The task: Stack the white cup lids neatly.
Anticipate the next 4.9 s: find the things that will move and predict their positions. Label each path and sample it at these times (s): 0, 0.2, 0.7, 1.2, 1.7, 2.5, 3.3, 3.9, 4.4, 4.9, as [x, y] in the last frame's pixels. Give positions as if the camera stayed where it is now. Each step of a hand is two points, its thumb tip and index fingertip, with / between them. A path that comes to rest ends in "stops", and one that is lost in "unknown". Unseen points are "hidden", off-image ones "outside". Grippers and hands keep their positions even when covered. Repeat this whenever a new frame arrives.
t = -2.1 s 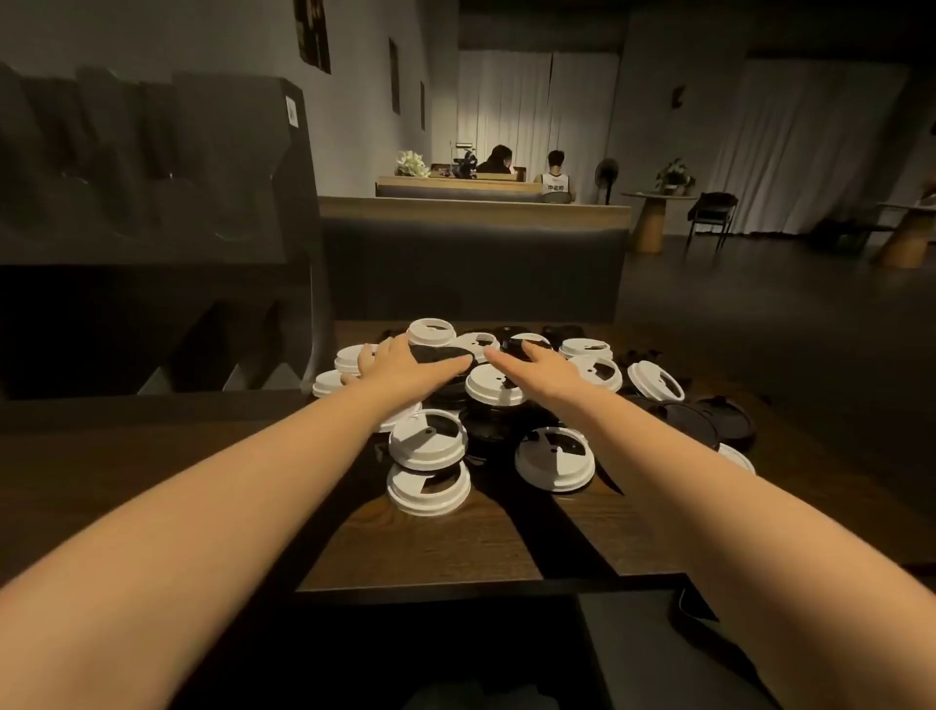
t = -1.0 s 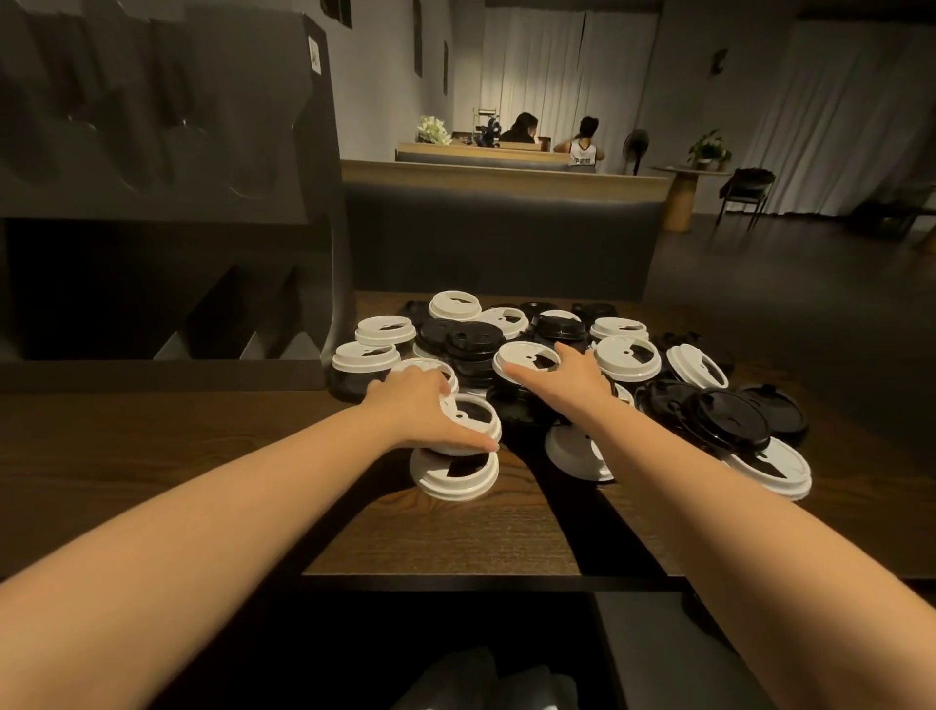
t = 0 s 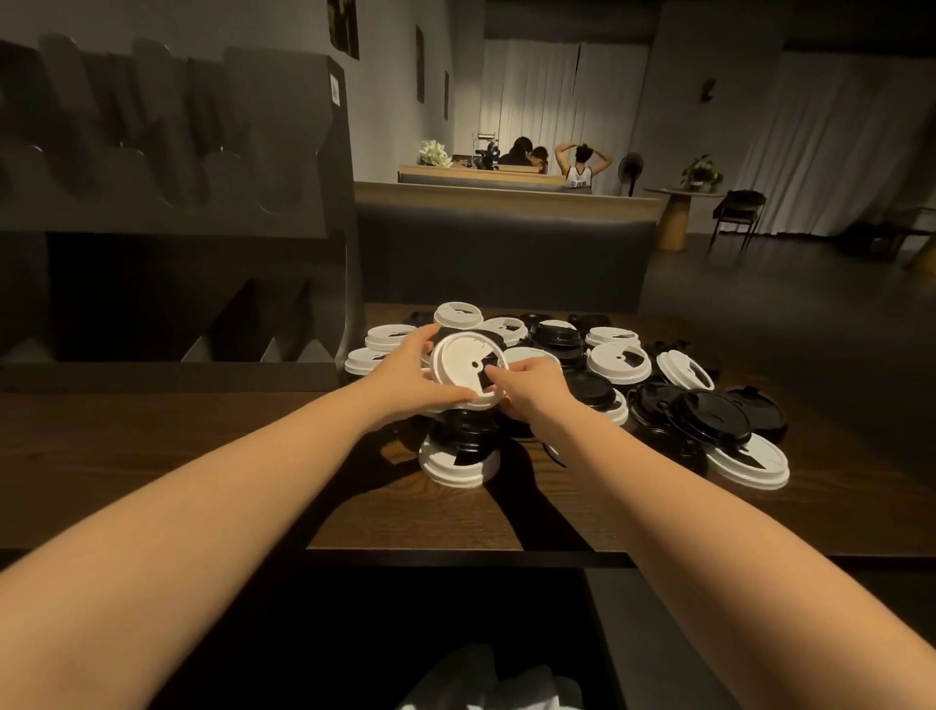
white cup lid: [469, 367] [435, 372] [328, 404] [259, 438] [189, 435] stops
black cup lid: [467, 430] [467, 430] [467, 430] [467, 430] [464, 426] [459, 420] [371, 406] [274, 437] [267, 431] [267, 431]
black cup lid: hidden hidden [517, 411] [517, 411] [517, 411] [517, 411] [517, 411] [517, 411] [510, 400] [502, 388]
left hand: [472, 387]/[440, 327] [416, 354]/[410, 343] [337, 428]/[333, 380] [269, 465]/[257, 406] [352, 387]/[328, 337] [466, 448]/[456, 379] [378, 432]/[364, 364] [285, 461]/[282, 405] [419, 387]/[408, 345] [488, 400]/[468, 343]
right hand: [486, 370]/[486, 388] [449, 366]/[462, 390] [321, 429]/[343, 391] [247, 459]/[288, 425] [369, 388]/[407, 357] [472, 439]/[489, 389] [382, 418]/[400, 390] [293, 453]/[322, 418] [467, 398]/[479, 375] [506, 374]/[511, 378]

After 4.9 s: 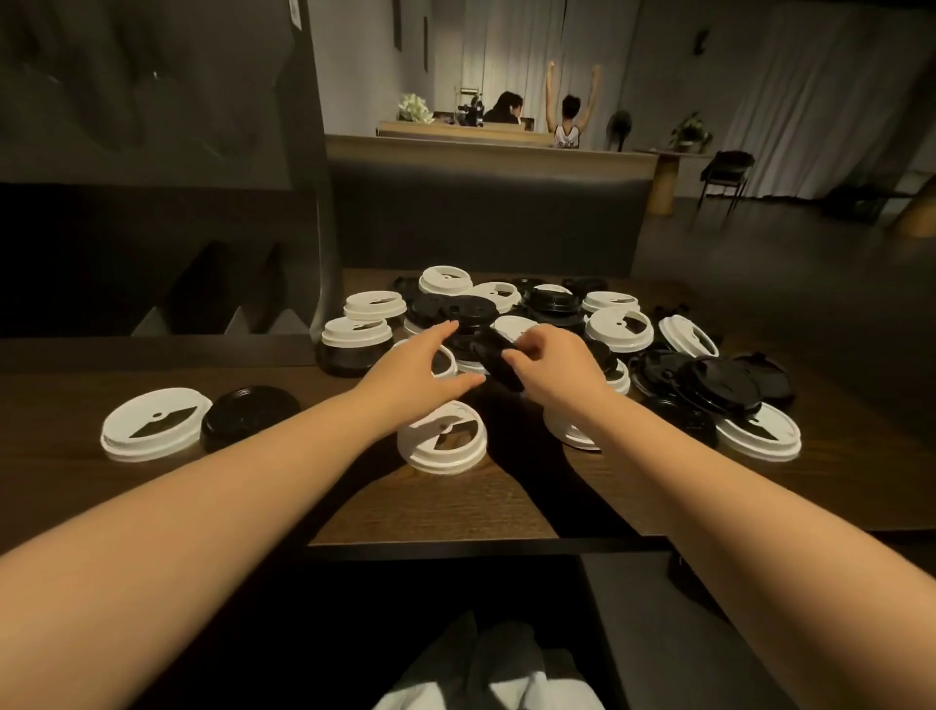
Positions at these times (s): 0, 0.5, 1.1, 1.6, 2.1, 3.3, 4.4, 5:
white cup lid: [442, 438] [442, 438] [442, 438] [442, 438] [473, 409] [342, 356] [413, 355] [443, 389]
white cup lid: [436, 360] [436, 360] [436, 360] [436, 360] [436, 360] [422, 363] [450, 333] [464, 365]
black cup lid: [499, 359] [434, 355] [330, 423] [341, 414] hidden [347, 415] stops
left hand: [484, 373]/[460, 310] [453, 386]/[414, 306] [330, 446]/[335, 362] [332, 432]/[344, 369] [480, 427]/[461, 366] [352, 380]/[336, 308] [447, 387]/[410, 315] [425, 350]/[432, 356]
right hand: [503, 343]/[508, 348] [469, 348]/[459, 352] [404, 406]/[413, 401] [374, 419]/[368, 387] [464, 423]/[487, 386] [413, 370]/[440, 333] [428, 336]/[482, 321] [446, 377]/[480, 337]

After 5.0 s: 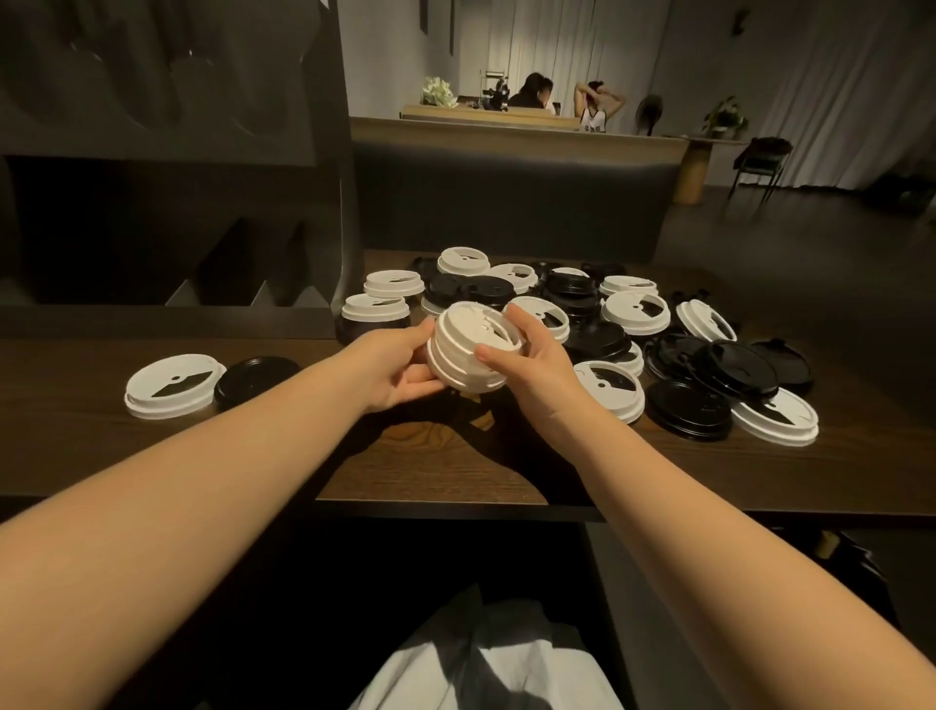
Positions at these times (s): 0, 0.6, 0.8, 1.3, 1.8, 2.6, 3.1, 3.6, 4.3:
white cup lid: [478, 343] [493, 337] [495, 343] [504, 356] [501, 337] hidden hidden hidden hidden
white cup lid: [608, 391] [608, 391] [608, 391] [608, 391] [595, 386] [511, 345] [505, 353] [447, 320] [177, 334]
left hand: [441, 325]/[447, 331] [446, 316]/[469, 332] [468, 331]/[471, 336] [486, 344]/[495, 339] [482, 332]/[484, 324] [469, 326]/[489, 324] [487, 349]/[491, 329] [434, 312]/[426, 290] [139, 308]/[151, 301]
right hand: [460, 349]/[495, 315] [494, 359]/[513, 296] [498, 366]/[516, 303] [536, 345]/[530, 324] [561, 391]/[626, 350] [488, 372]/[525, 299] [515, 340]/[536, 317] [475, 320]/[467, 326] [173, 351]/[202, 310]

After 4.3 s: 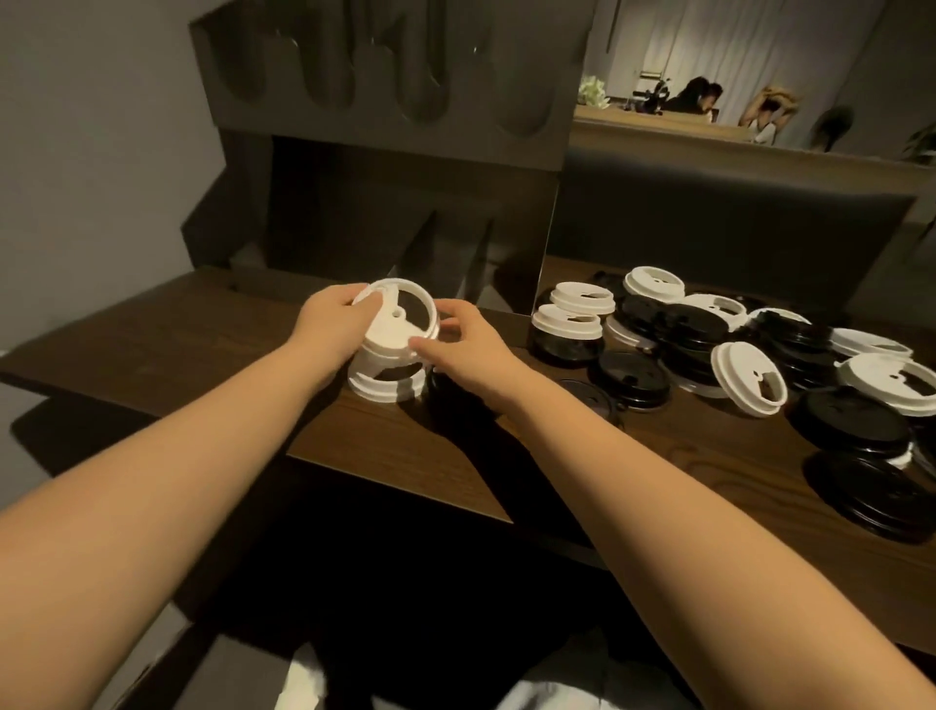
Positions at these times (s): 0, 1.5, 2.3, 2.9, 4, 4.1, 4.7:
white cup lid: [395, 321] [386, 371] [442, 321] [474, 347] [498, 334] [509, 329] [464, 338]
left hand: [375, 293]/[378, 286] [411, 332]/[398, 331] [437, 326]/[431, 254] [451, 346]/[461, 264] [453, 300]/[466, 290] [454, 302]/[468, 292] [427, 305]/[417, 319]
right hand: [406, 341]/[426, 303] [411, 394]/[403, 342] [450, 346]/[477, 299] [491, 329]/[492, 300] [458, 360]/[525, 292] [464, 349]/[527, 293] [450, 376]/[490, 305]

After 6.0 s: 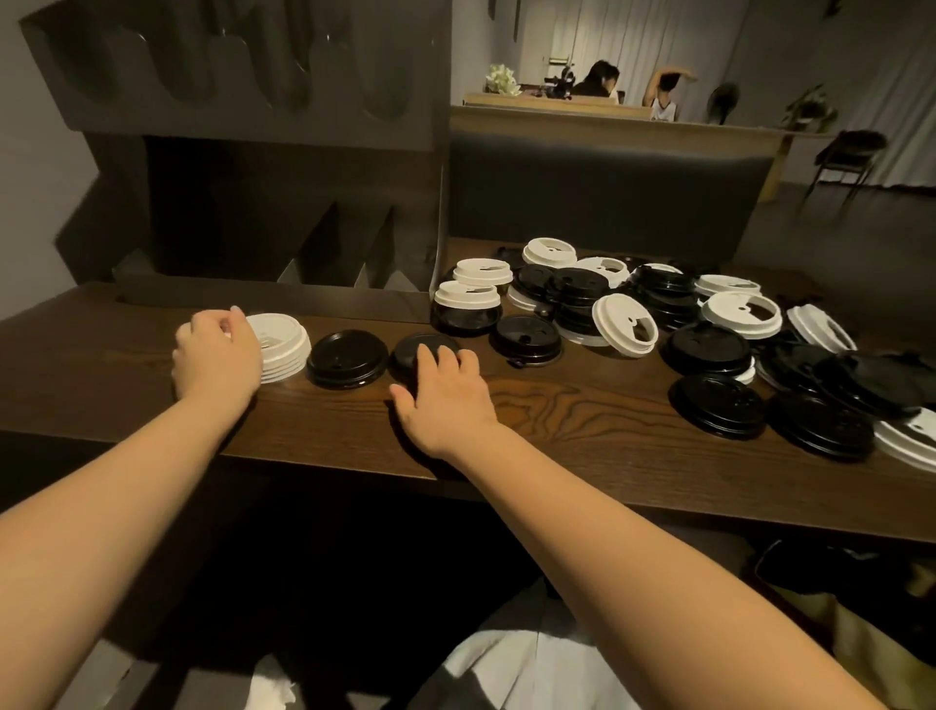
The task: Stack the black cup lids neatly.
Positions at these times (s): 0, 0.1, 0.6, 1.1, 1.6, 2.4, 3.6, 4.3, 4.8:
black cup lid: [718, 404] [718, 404] [718, 404] [718, 404] [703, 397] [667, 351] hidden hidden hidden
black cup lid: [820, 425] [820, 425] [820, 425] [808, 421] [797, 417] [773, 353] [700, 348] [720, 381] [698, 351]
left hand: [227, 307]/[222, 318] [233, 312]/[222, 315] [600, 328]/[562, 264] [765, 401]/[720, 330] [745, 415]/[698, 329] [701, 369]/[645, 325] [689, 355]/[695, 338] [710, 367]/[712, 361] [685, 345]/[684, 338]
right hand: [395, 382]/[425, 347] [388, 384]/[415, 342] [623, 338]/[662, 304] [789, 369]/[831, 354] [771, 420]/[800, 420] [747, 375]/[807, 323] [736, 362]/[732, 343] [741, 379]/[745, 380] [875, 347]/outside

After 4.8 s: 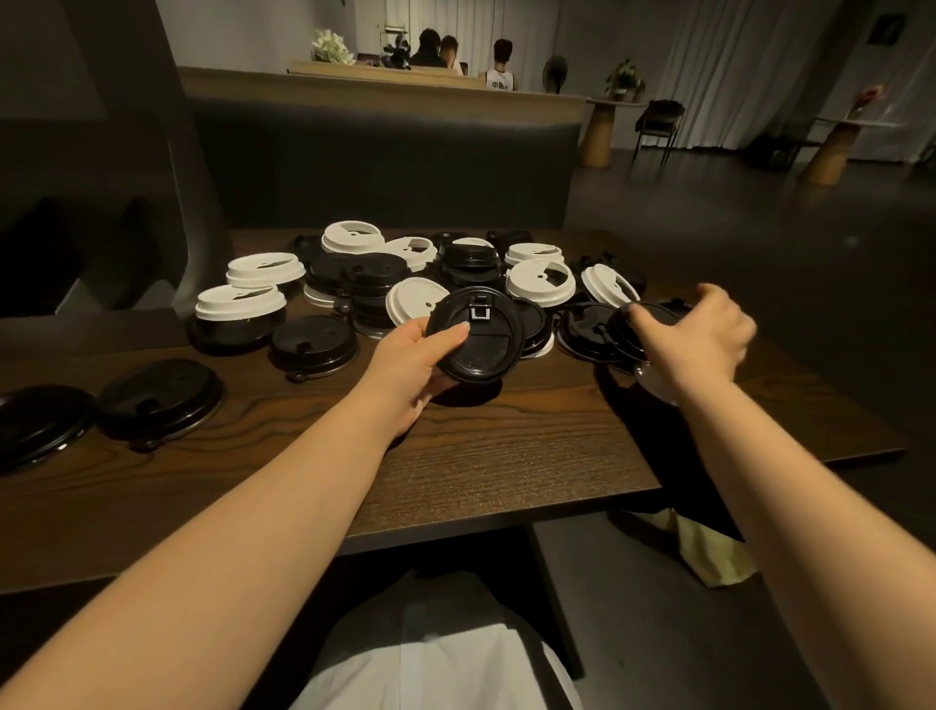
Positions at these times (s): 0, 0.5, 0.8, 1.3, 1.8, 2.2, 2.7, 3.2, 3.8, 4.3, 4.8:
black cup lid: [475, 334] [432, 303] [444, 316] [376, 275] [343, 257] [383, 270] [375, 269] [377, 267] [368, 259] [373, 257] [387, 262]
black cup lid: [532, 325] [532, 325] [505, 323] [449, 339] [414, 321] stops
black cup lid: [471, 255] [471, 255] [471, 255] [471, 255] [471, 255] [454, 271] [461, 289] [460, 293] [424, 300] [429, 302] hidden
black cup lid: hidden hidden hidden hidden hidden hidden hidden hidden [473, 280] [469, 284] [461, 264]
left hand: [467, 328]/[466, 320] [421, 301]/[419, 291] [440, 311]/[433, 305] [371, 271]/[370, 269] [336, 257]/[334, 246] [372, 266]/[374, 261] [367, 266]/[369, 262] [369, 264]/[371, 258] [359, 255]/[359, 248] [363, 251]/[364, 247] [390, 271]/[384, 249]
right hand: [639, 302]/[704, 290] [517, 330]/[539, 282] [501, 339]/[516, 314] [459, 373]/[469, 358] [481, 282]/[489, 249] [454, 299]/[456, 260] [447, 317]/[464, 241] [491, 339]/[499, 300] [434, 298]/[433, 283] [454, 303]/[487, 254] [425, 268]/[480, 257]

